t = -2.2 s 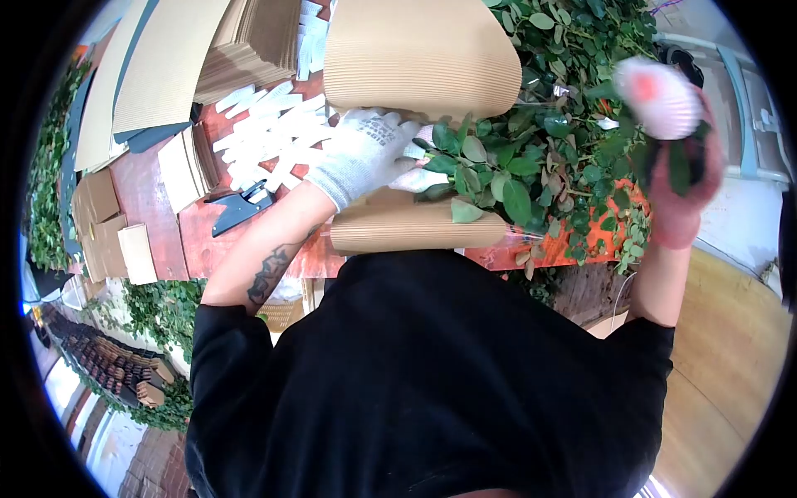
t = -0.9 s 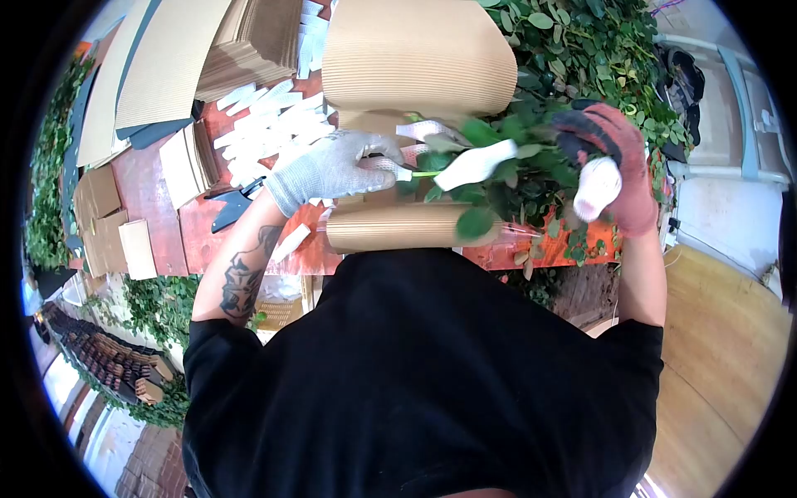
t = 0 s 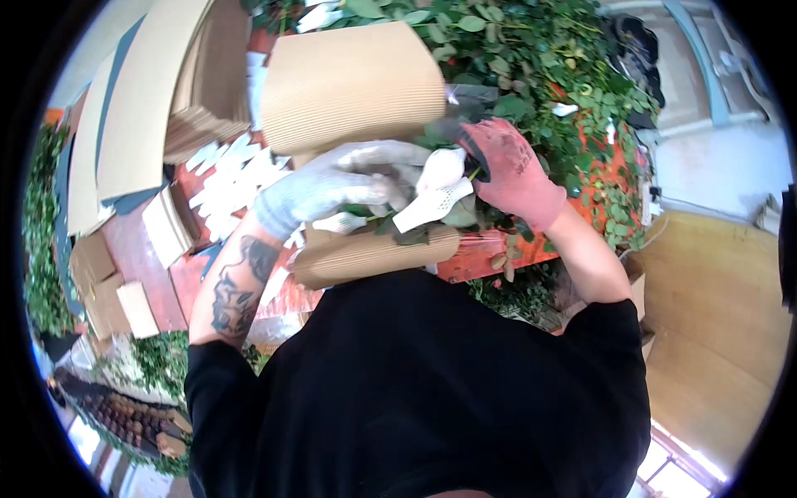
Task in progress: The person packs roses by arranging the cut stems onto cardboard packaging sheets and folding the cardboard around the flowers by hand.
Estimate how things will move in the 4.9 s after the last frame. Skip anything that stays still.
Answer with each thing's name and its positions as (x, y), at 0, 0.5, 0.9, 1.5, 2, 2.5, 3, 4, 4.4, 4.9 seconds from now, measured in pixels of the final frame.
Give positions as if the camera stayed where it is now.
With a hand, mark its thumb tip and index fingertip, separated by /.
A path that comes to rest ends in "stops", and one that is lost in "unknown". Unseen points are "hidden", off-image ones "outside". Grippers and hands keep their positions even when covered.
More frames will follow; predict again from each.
pink rose with leafy stem: (442, 171) (697, 137) (665, 121) (466, 141) (358, 158) stops
pink rose with leafy stem: (435, 205) (680, 99) (650, 90) (474, 189) (362, 183) (353, 172) stops
left hand: (393, 189)/(422, 164) (384, 201)/(412, 162) (411, 196)/(437, 152) (329, 198)/(328, 172) (317, 212)/(306, 192) (321, 238)/(319, 221) (316, 236)/(317, 226) (327, 233)/(326, 225) (326, 231)/(325, 226) (281, 222)/(284, 209)
right hand: (477, 171)/(464, 119) (666, 122)/(676, 104) (655, 125)/(663, 100) (537, 141)/(516, 98) (412, 187)/(396, 143) (373, 225)/(366, 213) (351, 224)/(331, 207) (372, 224)/(348, 205) (374, 222)/(361, 209) (376, 222)/(360, 207)

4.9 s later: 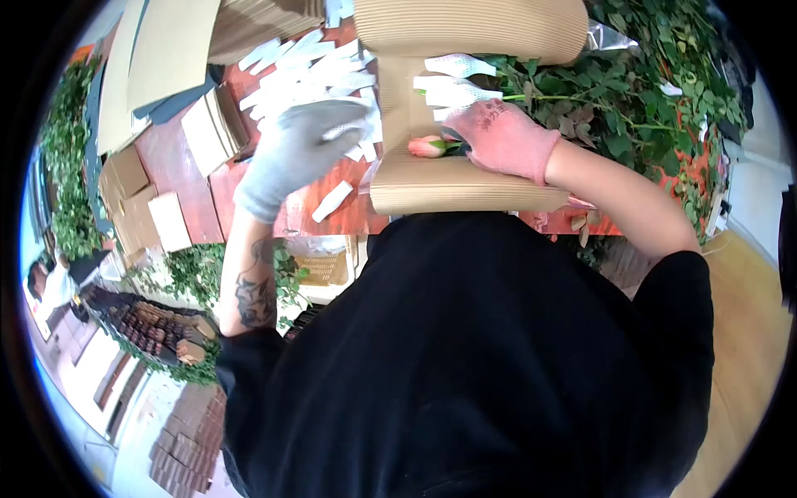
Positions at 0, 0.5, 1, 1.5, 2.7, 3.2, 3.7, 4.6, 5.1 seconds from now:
pink rose with leafy stem: (457, 90) (457, 90) (457, 90) (457, 90) (457, 90) (457, 90) (443, 89) (433, 96) (436, 99)
pink rose with leafy stem: (448, 116) (449, 117) (435, 133) (412, 126) (432, 123) stops
left hand: (359, 131)/(362, 116) (436, 166)/(437, 156) (436, 167)/(438, 156) (436, 166)/(438, 154) (341, 129)/(351, 108) (417, 112)/(401, 99) (423, 100)/(404, 96) (419, 109)/(405, 95) (419, 112)/(413, 95)
right hand: (472, 149)/(454, 128) (489, 123)/(481, 101) (473, 126)/(455, 101) (435, 125)/(441, 97) (472, 119)/(462, 111) (471, 122)/(457, 111) (472, 131)/(464, 90) (464, 109)/(457, 79) (477, 103)/(477, 98)

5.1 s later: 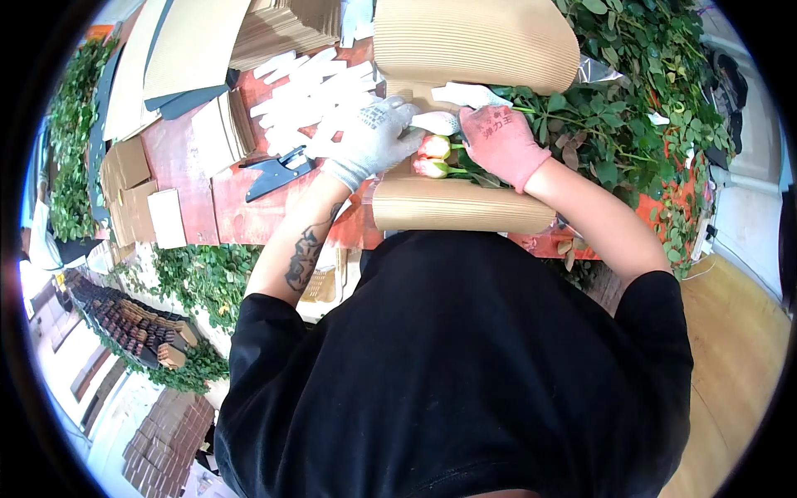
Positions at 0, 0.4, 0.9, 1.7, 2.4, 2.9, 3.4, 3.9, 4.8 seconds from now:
left hand: (421, 134)/(417, 118) (419, 134)/(411, 119) (414, 133)/(412, 114) (427, 168)/(438, 148) (416, 125)/(412, 110) (393, 119)/(401, 103) (431, 131)/(442, 118) (442, 142)/(447, 124) (441, 148)/(445, 123)
right hand: (474, 129)/(475, 124) (473, 129)/(473, 124) (472, 130)/(472, 123) (474, 138)/(468, 121) (475, 134)/(455, 113) (473, 131)/(461, 117) (465, 155)/(468, 145) (497, 144)/(492, 119) (553, 178)/(536, 127)

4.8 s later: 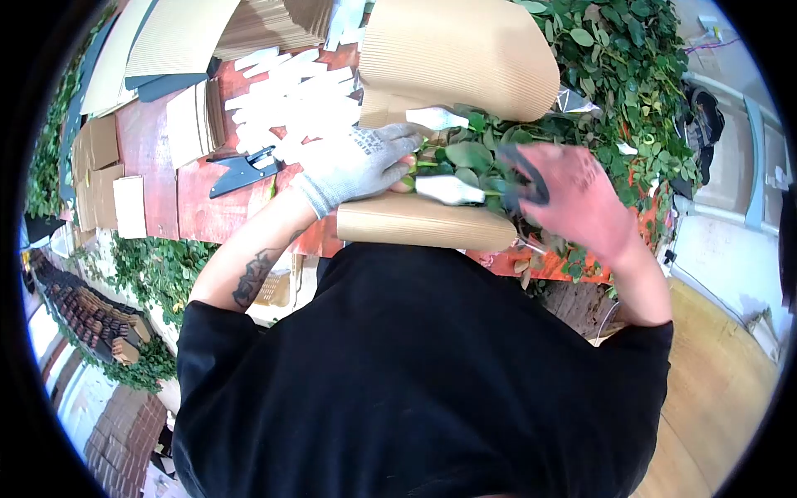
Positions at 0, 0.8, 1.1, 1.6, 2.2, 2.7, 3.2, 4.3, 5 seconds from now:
pink rose with leafy stem: (438, 118) (438, 118) (438, 118) (438, 118) (438, 118) (438, 118) (438, 118) (409, 105) (409, 104)
pink rose with leafy stem: (451, 189) (455, 182) (449, 185) (458, 124) (411, 122) (412, 122) (413, 121) (411, 129) (411, 129)
left hand: (411, 163)/(417, 138) (408, 168)/(418, 139) (409, 167)/(418, 137) (403, 165)/(417, 141) (401, 164)/(412, 141) (384, 124)/(388, 113) (356, 127)/(363, 99) (397, 141)/(400, 121) (382, 103)/(373, 107)
right hand: (519, 202)/(508, 151) (470, 197)/(469, 163) (475, 189)/(471, 170) (511, 165)/(506, 128) (449, 141)/(436, 122) (448, 136)/(439, 121) (444, 138)/(432, 119) (442, 125)/(429, 104) (447, 117)/(440, 98)

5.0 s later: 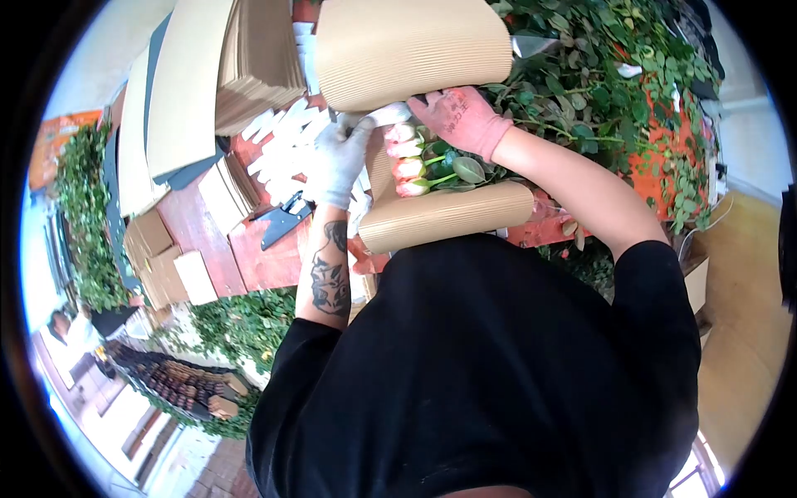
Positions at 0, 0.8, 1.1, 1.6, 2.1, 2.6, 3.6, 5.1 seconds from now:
left hand: (370, 122)/(365, 128) (385, 145)/(401, 126) (364, 134)/(384, 119) (377, 134)/(401, 121) (402, 147)/(402, 133) (408, 164)/(402, 129) (338, 217)/(327, 197) (230, 204)/(194, 217)
right hand: (431, 111)/(418, 97) (429, 111)/(415, 98) (427, 126)/(420, 118) (433, 150)/(436, 138) (440, 168)/(442, 154) (442, 183)/(443, 167) (578, 48)/(573, 20) (410, 189)/(377, 183)

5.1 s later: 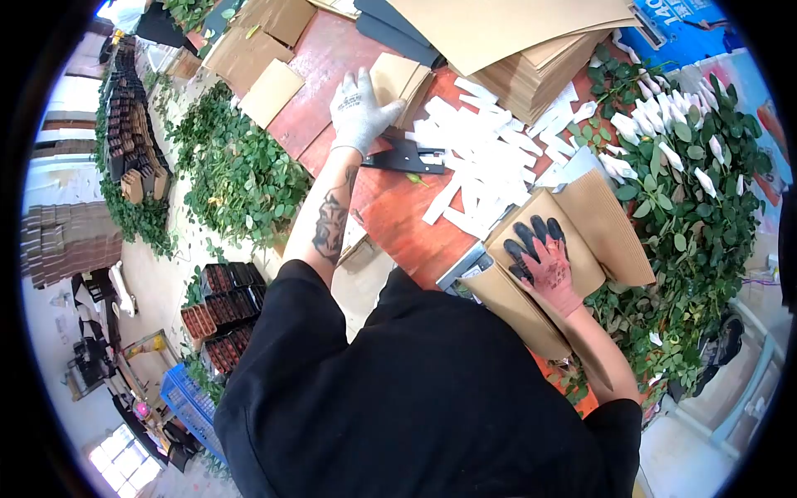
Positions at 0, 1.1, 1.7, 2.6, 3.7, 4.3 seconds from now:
flat brown cardboard sheet: (538, 247) (548, 265) (551, 251) (553, 248) (565, 257) (550, 253)
small cardboard strip: (391, 82) (598, 289) (560, 270) (574, 282) (573, 294) (573, 294)
left hand: (397, 102)/(362, 66) (528, 326)/(528, 305) (515, 313)/(521, 286) (521, 309)/(523, 282) (552, 313)/(537, 278) (541, 300)/(534, 277)
right hand: (518, 271)/(510, 244) (616, 308)/(604, 294) (570, 284)/(571, 290) (561, 263)/(556, 275) (695, 201)/(703, 189) unknown

